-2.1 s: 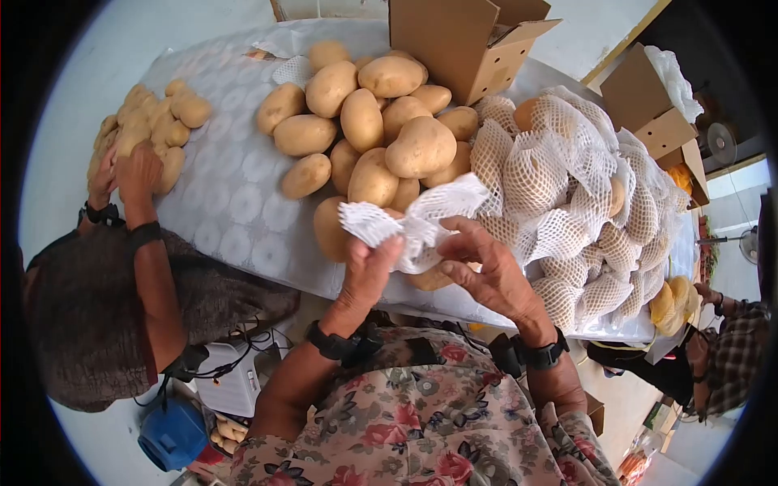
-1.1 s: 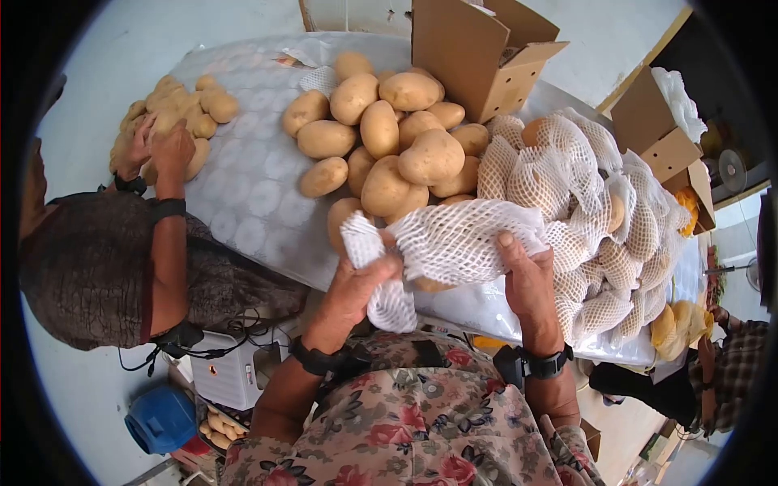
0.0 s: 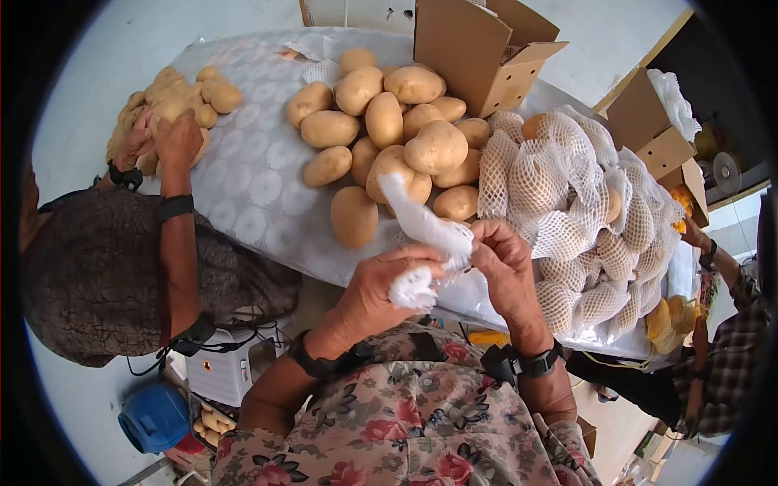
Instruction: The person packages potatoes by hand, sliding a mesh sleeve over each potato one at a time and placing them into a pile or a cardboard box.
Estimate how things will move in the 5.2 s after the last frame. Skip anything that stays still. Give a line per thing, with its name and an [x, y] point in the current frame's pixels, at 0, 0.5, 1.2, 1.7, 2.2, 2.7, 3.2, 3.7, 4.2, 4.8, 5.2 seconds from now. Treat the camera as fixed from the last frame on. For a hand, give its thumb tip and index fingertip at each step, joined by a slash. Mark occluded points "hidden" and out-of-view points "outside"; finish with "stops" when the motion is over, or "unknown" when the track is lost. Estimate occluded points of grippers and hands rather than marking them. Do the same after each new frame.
large roundish potato: [446, 249] [446, 249] [443, 256] [436, 256] [454, 308] [463, 270] [480, 234] [493, 235] [481, 227] [487, 263] [485, 257]
white foam mesh sleeve: [428, 226] [409, 240] [384, 263] [393, 263] [430, 251] [433, 239] [458, 212] [483, 224] [473, 219] [488, 260] [485, 254]
white foam mesh sleeve: [412, 288] [390, 258] [358, 278] [369, 278] [400, 258] [419, 289] [428, 263] [459, 272] [442, 259] [446, 270] [444, 276]
left hand: [432, 292]/[440, 273] [417, 269]/[402, 242] [369, 270]/[367, 265] [380, 270]/[376, 263] [420, 273]/[417, 252] [418, 280]/[426, 264] [435, 263]/[431, 250] [458, 266]/[459, 254] [458, 261]/[447, 237] [477, 296]/[463, 233] [468, 287]/[456, 236]
right hand: [469, 242]/[467, 241] [433, 258]/[441, 250] [458, 282]/[471, 235] [436, 288]/[452, 231] [486, 331]/[450, 241] [455, 307]/[466, 240] [461, 264]/[500, 210] [507, 256]/[515, 228] [494, 262]/[507, 238] [509, 259]/[498, 259] [500, 256]/[497, 254]

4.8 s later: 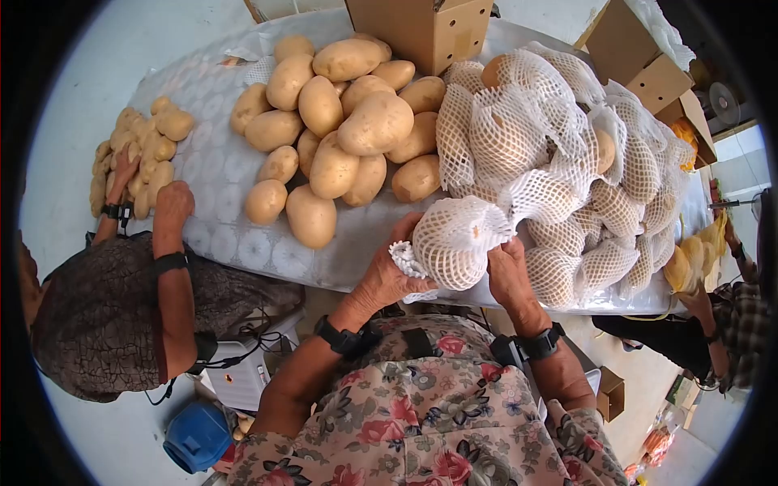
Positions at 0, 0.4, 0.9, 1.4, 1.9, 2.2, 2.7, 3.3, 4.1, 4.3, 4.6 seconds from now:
large roundish potato: [452, 247] [452, 237] [441, 245] [444, 221] [462, 252] [467, 258] [452, 249] [441, 239] [400, 229] [404, 231] [408, 234]
white foam mesh sleeve: [458, 239] [457, 231] [441, 238] [444, 218] [465, 251] [464, 258] [452, 254] [442, 246] [404, 230] [409, 232] [412, 235]
white foam mesh sleeve: [407, 261] [409, 265] [401, 255] [409, 257] [409, 261] [403, 266] [395, 249] [401, 245] [368, 258] stops
left hand: [447, 285]/[421, 215] [437, 274]/[419, 217] [435, 282]/[417, 211] [428, 261]/[414, 211] [422, 255]/[417, 229] [416, 251]/[420, 240] [415, 245]/[408, 208] [433, 275]/[415, 201] [396, 259]/[384, 214] [398, 262]/[383, 216] [399, 254]/[382, 213]
right hand: [485, 233]/[474, 234] [477, 229]/[475, 226] [474, 252]/[474, 224] [442, 284]/[470, 213] [460, 289]/[492, 222] [468, 298]/[504, 229] [439, 296]/[482, 218] [425, 276]/[455, 213] [425, 268]/[443, 213] [438, 284]/[460, 206] [412, 285]/[433, 196]

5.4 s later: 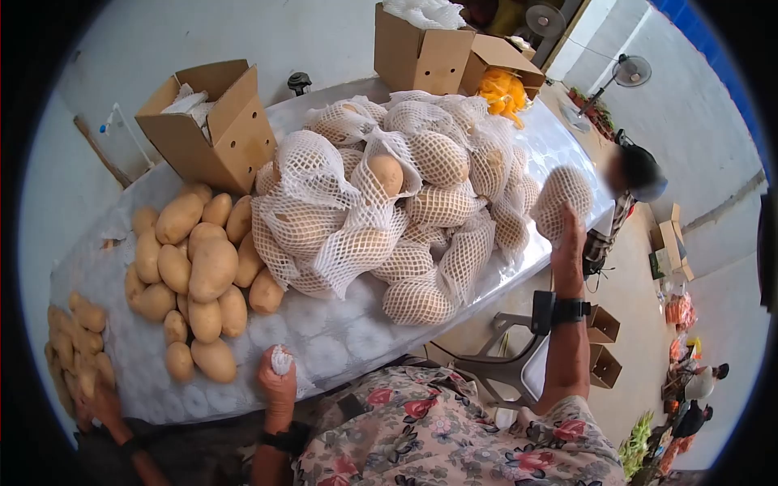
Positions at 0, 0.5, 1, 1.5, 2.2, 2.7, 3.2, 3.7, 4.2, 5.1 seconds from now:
large roundish potato: [563, 203] [555, 183] [544, 172] [548, 171] [533, 185] stops
white foam mesh sleeve: [563, 203] [555, 183] [544, 172] [548, 171] [533, 185] stops
white foam mesh sleeve: [281, 361] [282, 361] [290, 352] [282, 351] [231, 361] [216, 354] [216, 356] [231, 338] [276, 343] [239, 385]
left hand: [286, 357]/[279, 349] [287, 359]/[279, 350] [292, 355]/[281, 344] [290, 353]/[274, 348] [197, 350]/[219, 323] [206, 377]/[195, 358] [206, 373]/[198, 341] [218, 365]/[225, 349] [270, 394]/[242, 373] [233, 394]/[233, 385]
right hand: [567, 207]/[564, 197] [557, 179]/[552, 173] [552, 172]/[543, 168] [558, 180]/[553, 175] [286, 350]/[264, 291] [247, 336]/[247, 303] [238, 377]/[225, 345] [237, 347]/[238, 331] [277, 339]/[274, 332] [223, 284]/[184, 260]

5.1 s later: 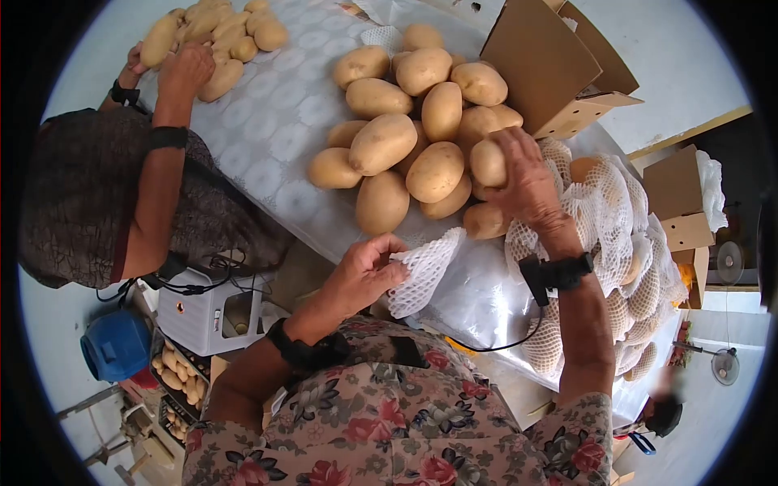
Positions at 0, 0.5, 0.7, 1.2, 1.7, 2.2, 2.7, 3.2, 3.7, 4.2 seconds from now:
white foam mesh sleeve: [422, 270] [485, 261] [484, 278] [484, 256] [472, 256] [457, 254] [448, 240] [457, 292] [445, 277] [473, 290]
large oblong potato: [491, 163] [518, 347] [487, 379] [491, 328] [517, 329] [487, 329] [459, 313] [457, 340] [447, 326] [446, 314]
left hand: [407, 271]/[410, 260] [489, 254]/[475, 248] [480, 273]/[471, 261] [481, 267]/[471, 258] [469, 273]/[461, 263] [478, 290]/[472, 279] [449, 307]/[442, 271] [438, 352]/[456, 290] [450, 343]/[453, 289] [446, 334]/[450, 280]
right hand: [491, 185]/[496, 132] [564, 351]/[506, 276] [528, 368]/[467, 320] [520, 341]/[490, 276] [547, 335]/[525, 269] [519, 324]/[489, 276] [479, 317]/[477, 261] [479, 345]/[476, 320] [457, 354]/[469, 302] [470, 356]/[466, 351]

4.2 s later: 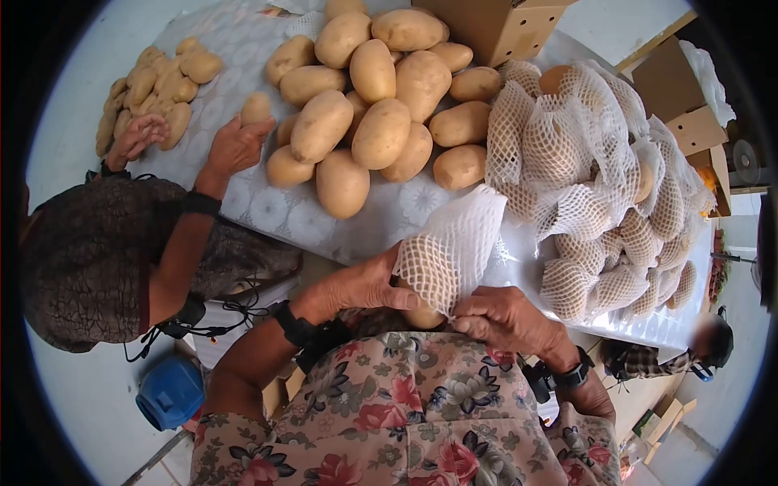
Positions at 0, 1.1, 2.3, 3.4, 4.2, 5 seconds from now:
white foam mesh sleeve: [450, 249] [444, 268] [427, 201] [412, 181] [413, 182] [623, 235]
large oblong potato: [425, 283] [442, 287] [445, 218] [429, 192] [423, 188] [621, 242]
left hand: [420, 308]/[430, 243] [409, 323]/[424, 294] [459, 282]/[444, 203] [382, 248]/[401, 171] [356, 209]/[405, 155] [549, 285]/[540, 222]
right hand: [461, 326]/[459, 320] [459, 329]/[441, 276] [470, 315]/[477, 163] [465, 276]/[470, 171] [462, 244]/[473, 234] [635, 288]/[629, 223]

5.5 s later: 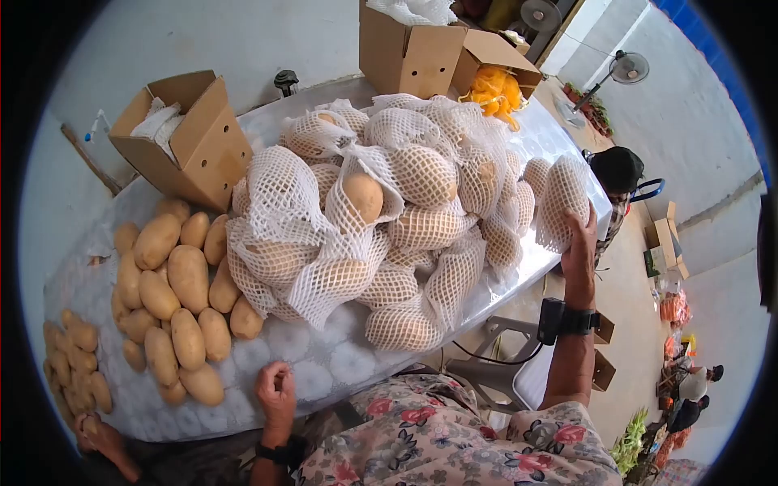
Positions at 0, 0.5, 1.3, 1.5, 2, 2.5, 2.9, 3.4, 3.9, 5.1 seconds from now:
white foam mesh sleeve: [563, 204] [533, 131] [519, 136] hidden hidden hidden hidden hidden hidden hidden
large oblong potato: [563, 207] [533, 133] [520, 138] hidden hidden hidden hidden hidden hidden hidden
smooth round potato: [362, 198] [362, 198] [362, 198] [362, 198] [362, 198] [338, 232] [306, 279] [189, 402] [262, 342] [214, 395]
loose white foam mesh sleeve: [345, 241] [345, 241] [345, 241] [345, 241] [345, 241] [340, 229] [277, 278] [174, 406] [222, 404] [196, 313]
left hand: [288, 374]/[284, 367] [290, 373]/[286, 368] [296, 373]/[286, 365] [298, 373]/[286, 364] [295, 377]/[284, 371] [272, 404]/[266, 400] [263, 433]/[188, 380] [170, 426]/[175, 383] [188, 444]/[189, 414] [219, 440]/[217, 367]
right hand: [568, 211]/[581, 196] [531, 133]/[543, 123] [515, 138]/[529, 131] [522, 135]/[536, 130] [401, 207]/[374, 159] [357, 216]/[319, 188] [274, 295]/[278, 240] [214, 449]/[168, 367] [259, 317]/[236, 329] [222, 430]/[195, 361]

